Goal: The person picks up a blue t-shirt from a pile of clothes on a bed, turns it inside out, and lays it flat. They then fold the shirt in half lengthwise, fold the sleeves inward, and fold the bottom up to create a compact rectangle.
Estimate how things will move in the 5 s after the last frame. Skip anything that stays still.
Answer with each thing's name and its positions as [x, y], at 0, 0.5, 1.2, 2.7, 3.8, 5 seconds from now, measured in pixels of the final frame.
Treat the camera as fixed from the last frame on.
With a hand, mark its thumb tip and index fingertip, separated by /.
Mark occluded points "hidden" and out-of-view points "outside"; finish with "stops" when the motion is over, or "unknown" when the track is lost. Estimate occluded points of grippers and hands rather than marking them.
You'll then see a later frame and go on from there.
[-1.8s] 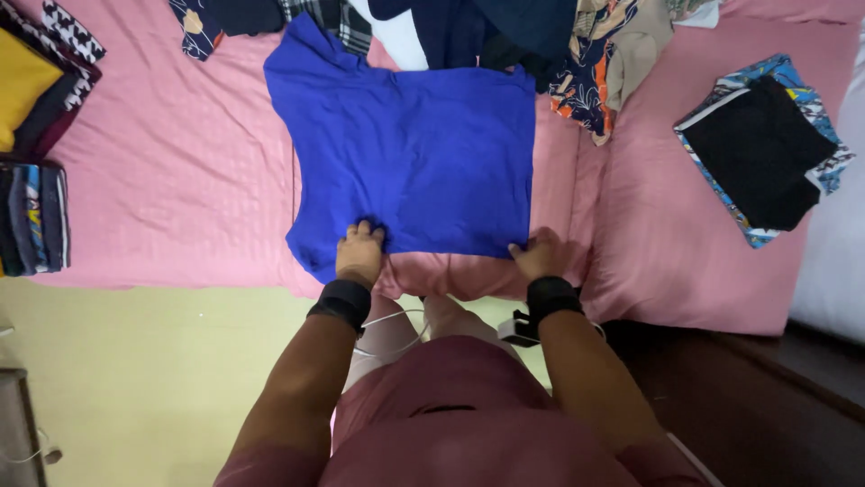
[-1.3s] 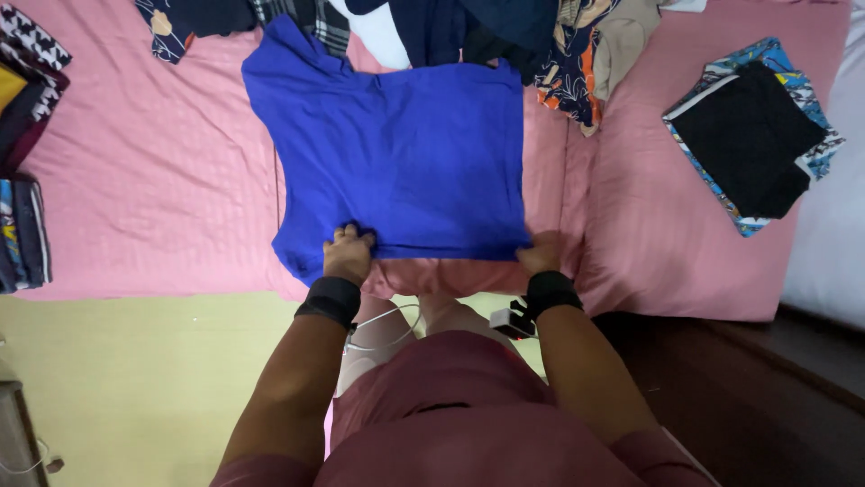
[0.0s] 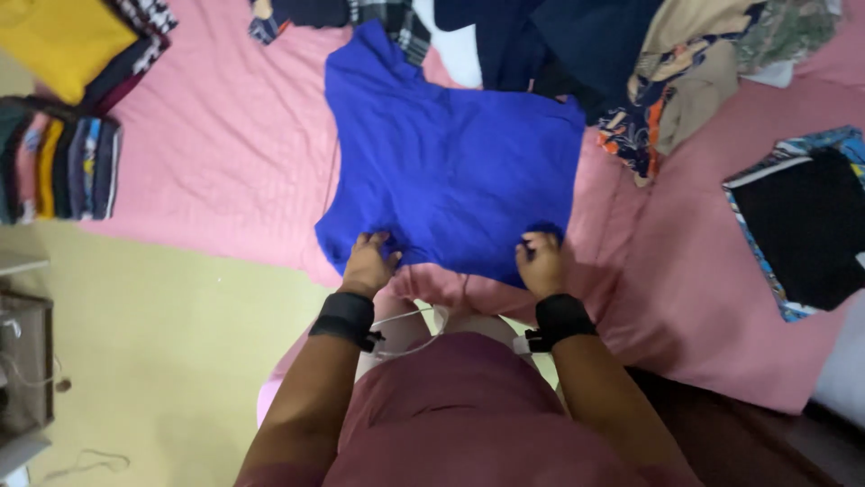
blue t-shirt: [449, 176] [420, 169] [439, 168] [437, 175] [451, 170] [453, 161]
left hand: [397, 257]/[383, 233] [311, 241]/[299, 240] [324, 249]/[319, 249] [313, 253]/[325, 236] [346, 202]/[350, 198] [342, 194]/[344, 185]
right hand: [522, 244]/[530, 236] [466, 263]/[471, 254] [390, 265]/[389, 226] [407, 268]/[397, 236] [467, 225]/[478, 219] [558, 225]/[564, 214]

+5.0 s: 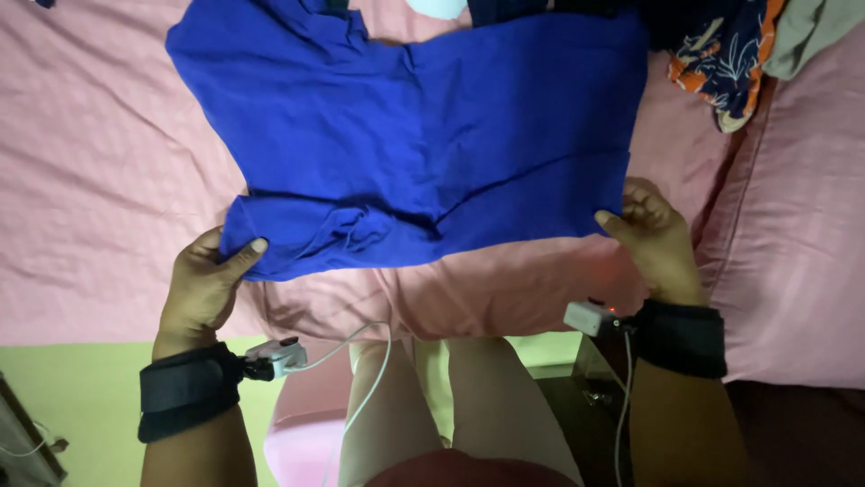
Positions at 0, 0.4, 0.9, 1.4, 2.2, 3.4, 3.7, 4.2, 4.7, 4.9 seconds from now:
blue t-shirt: [426, 142] [418, 131] [420, 119] [418, 117] [416, 150] [412, 167] [406, 159] [421, 161] [403, 169] [410, 170]
left hand: [256, 243]/[257, 219] [190, 200]/[211, 191] [176, 207]/[179, 181] [215, 209]/[229, 212] [188, 211]/[196, 212] [363, 226]/[347, 209] [361, 207]/[337, 194] [405, 262]/[398, 227] [395, 245]/[383, 191] [336, 270]/[318, 231]
right hand: [604, 216]/[614, 195] [616, 179]/[620, 174] [662, 168]/[687, 170] [608, 169]/[608, 169] [628, 184]/[629, 192] [585, 241]/[577, 213] [597, 230]/[602, 191] [561, 264]/[549, 220] [508, 241]/[561, 181] [525, 239]/[580, 191]

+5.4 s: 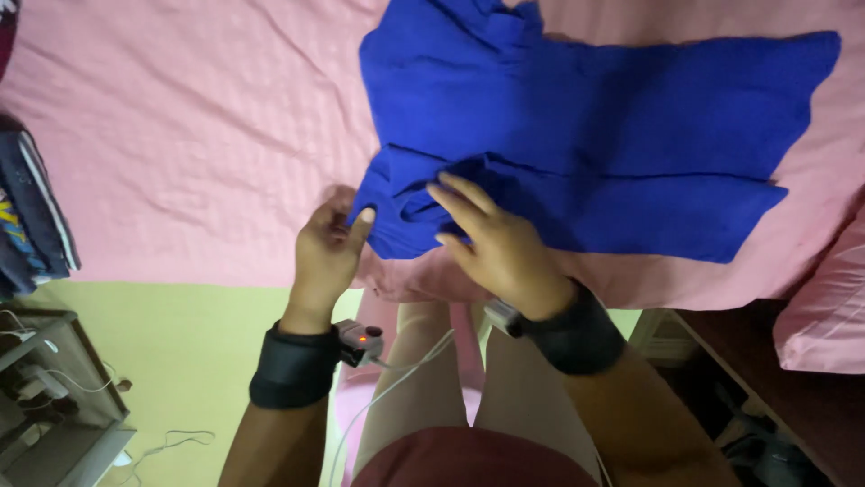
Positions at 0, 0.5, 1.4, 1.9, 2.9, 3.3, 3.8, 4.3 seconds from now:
left hand: [370, 214]/[362, 201] [379, 216]/[382, 190] [374, 245]/[379, 211] [404, 190]/[392, 166] [408, 163]/[407, 154] [404, 162]/[405, 155] [388, 188]/[398, 178] [411, 206]/[408, 187]
right hand: [438, 233]/[434, 191] [544, 177]/[571, 118] [622, 207]/[641, 199] [550, 221]/[558, 192] [496, 195]/[487, 168] [531, 183]/[533, 182] [528, 202]/[515, 182] [523, 211]/[513, 187]

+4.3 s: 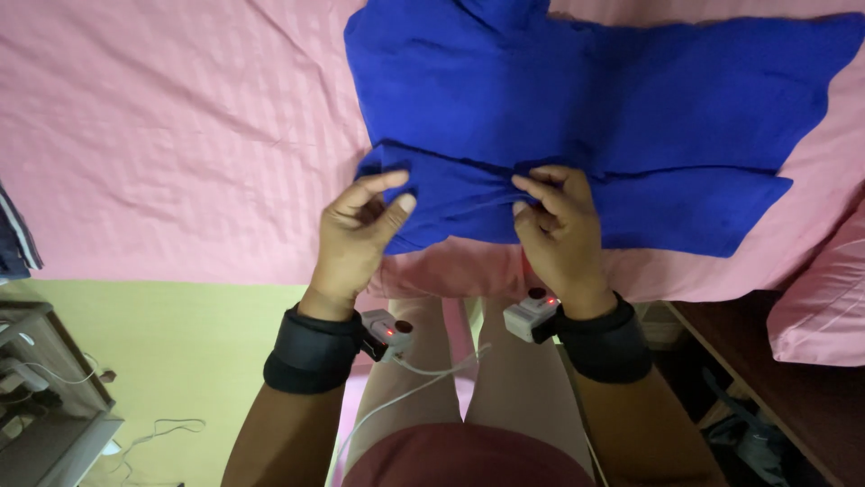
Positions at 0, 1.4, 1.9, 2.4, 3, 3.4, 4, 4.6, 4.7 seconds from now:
blue t-shirt: [581, 133] [586, 135] [586, 139] [604, 144] [617, 140] [694, 135] [626, 136] [666, 172] [663, 177]
left hand: [406, 202]/[403, 182] [394, 239]/[389, 239] [365, 249]/[360, 244] [512, 283]/[518, 253] [586, 230]/[591, 175] [650, 130]/[668, 103] [557, 50]/[559, 20] [558, 152]/[579, 130] [570, 183]/[593, 165]
right hand: [522, 206]/[513, 182] [538, 252]/[545, 233] [556, 251]/[557, 243] [675, 231]/[694, 204] [731, 224]/[771, 185] outside outside [863, 208]/outside [845, 222]/[853, 203]

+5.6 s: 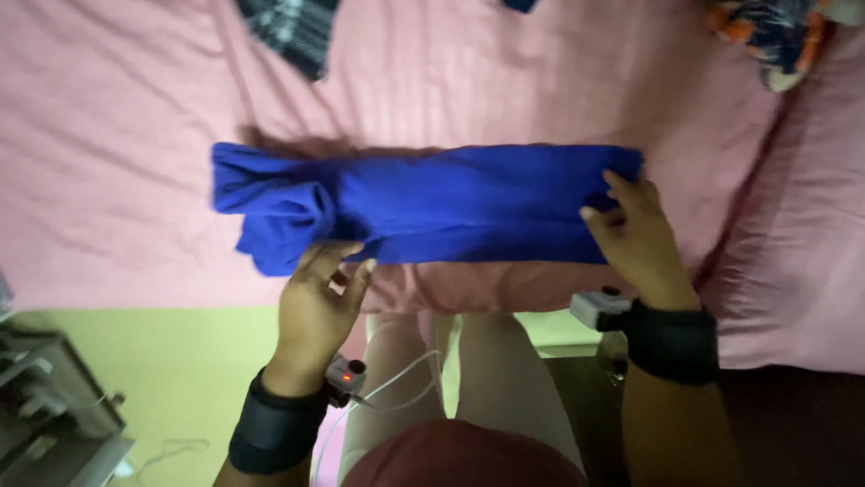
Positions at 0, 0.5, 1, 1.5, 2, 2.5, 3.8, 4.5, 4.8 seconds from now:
blue t-shirt: [432, 207] [346, 209] [332, 219] [348, 223] [365, 214] [317, 210] [334, 205] [317, 176] [331, 169]
left hand: [368, 261]/[356, 244] [107, 220]/[136, 220] [163, 216]/[134, 193] [173, 236]/[176, 194] [184, 204]/[169, 155] [143, 246]/[146, 241] [167, 248]/[168, 227] [154, 203]/[150, 214] [171, 188]/[169, 208]
right hand: [585, 212]/[604, 173] [243, 258]/[244, 191] [200, 319]/[187, 289] [489, 202]/[507, 169] [486, 191]/[513, 154] [323, 246]/[311, 229] [261, 223]/[267, 216] [262, 203]/[280, 197] [267, 191]/[283, 201]

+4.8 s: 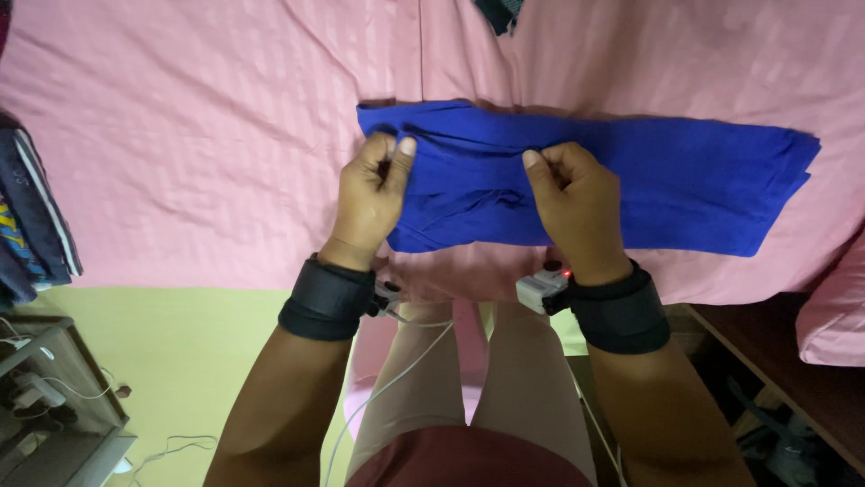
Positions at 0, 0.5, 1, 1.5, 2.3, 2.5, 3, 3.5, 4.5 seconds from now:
blue t-shirt: [584, 141] [623, 177] [572, 188] [563, 184] [556, 188] [550, 188] [561, 191] [554, 192] [548, 193]
left hand: [416, 147]/[404, 168] [373, 134]/[364, 147] [364, 213]/[368, 218] [357, 221]/[377, 214] [359, 227]/[382, 208] [348, 229]/[370, 209] [358, 241]/[365, 231] [346, 245]/[329, 236] [397, 239]/[389, 205]
right hand: [528, 156]/[536, 168] [532, 160]/[560, 141] [455, 218]/[447, 199] [462, 259]/[457, 232] [627, 233]/[593, 250] [636, 234]/[622, 244] [625, 239]/[612, 251] [607, 253]/[599, 281] [479, 241]/[463, 225]

